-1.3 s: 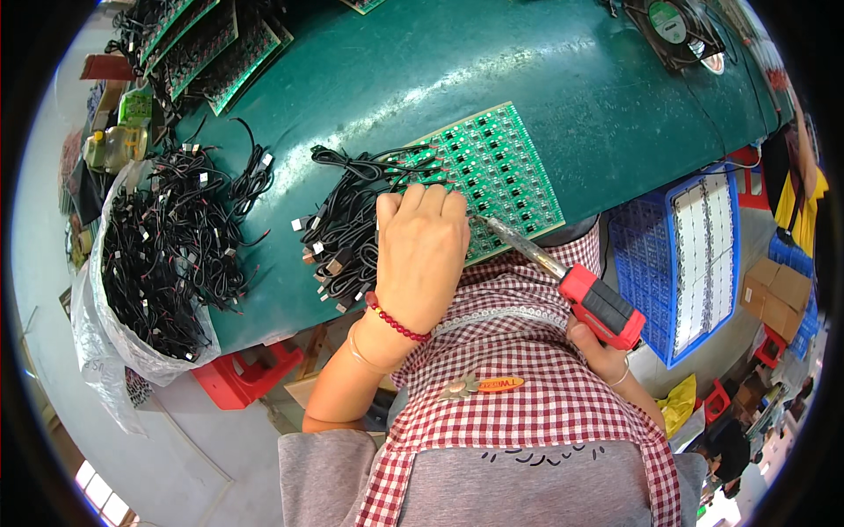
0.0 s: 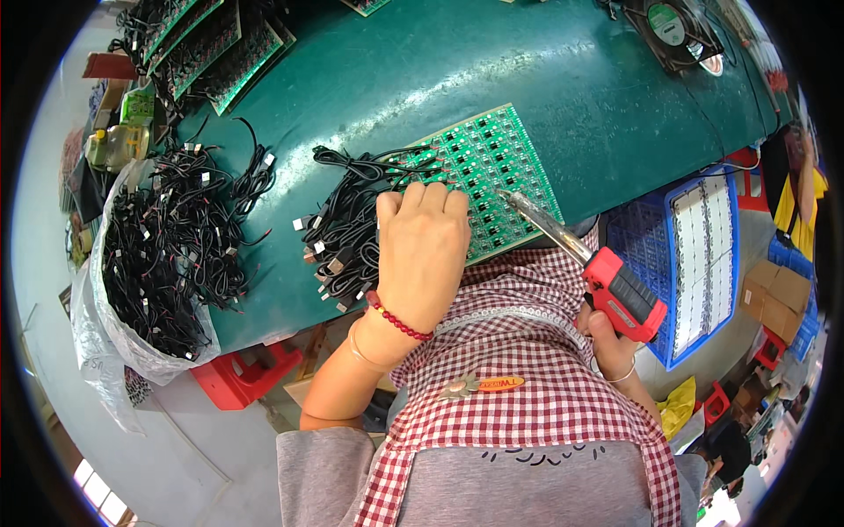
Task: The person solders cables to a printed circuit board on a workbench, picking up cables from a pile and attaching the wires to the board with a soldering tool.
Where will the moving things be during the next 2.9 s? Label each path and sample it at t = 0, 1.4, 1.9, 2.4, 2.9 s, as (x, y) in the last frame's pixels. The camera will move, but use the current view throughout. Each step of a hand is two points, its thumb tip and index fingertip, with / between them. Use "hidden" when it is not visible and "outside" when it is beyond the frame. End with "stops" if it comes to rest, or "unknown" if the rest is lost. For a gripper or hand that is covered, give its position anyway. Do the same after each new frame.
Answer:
red soldering gun: (617, 289) (649, 248) (660, 249) (666, 253) (550, 220)
coiled black USB cable: (252, 175) (252, 175) (252, 175) (345, 259) (467, 354)
left hand: (457, 221)/(455, 217) (415, 262)/(427, 204) (357, 250)/(386, 186) (269, 125)/(280, 128) (496, 313)/(504, 339)
right hand: (589, 317)/(589, 295) (628, 275)/(619, 248) (640, 273)/(630, 245) (643, 277)/(631, 243) (513, 292)/(513, 239)

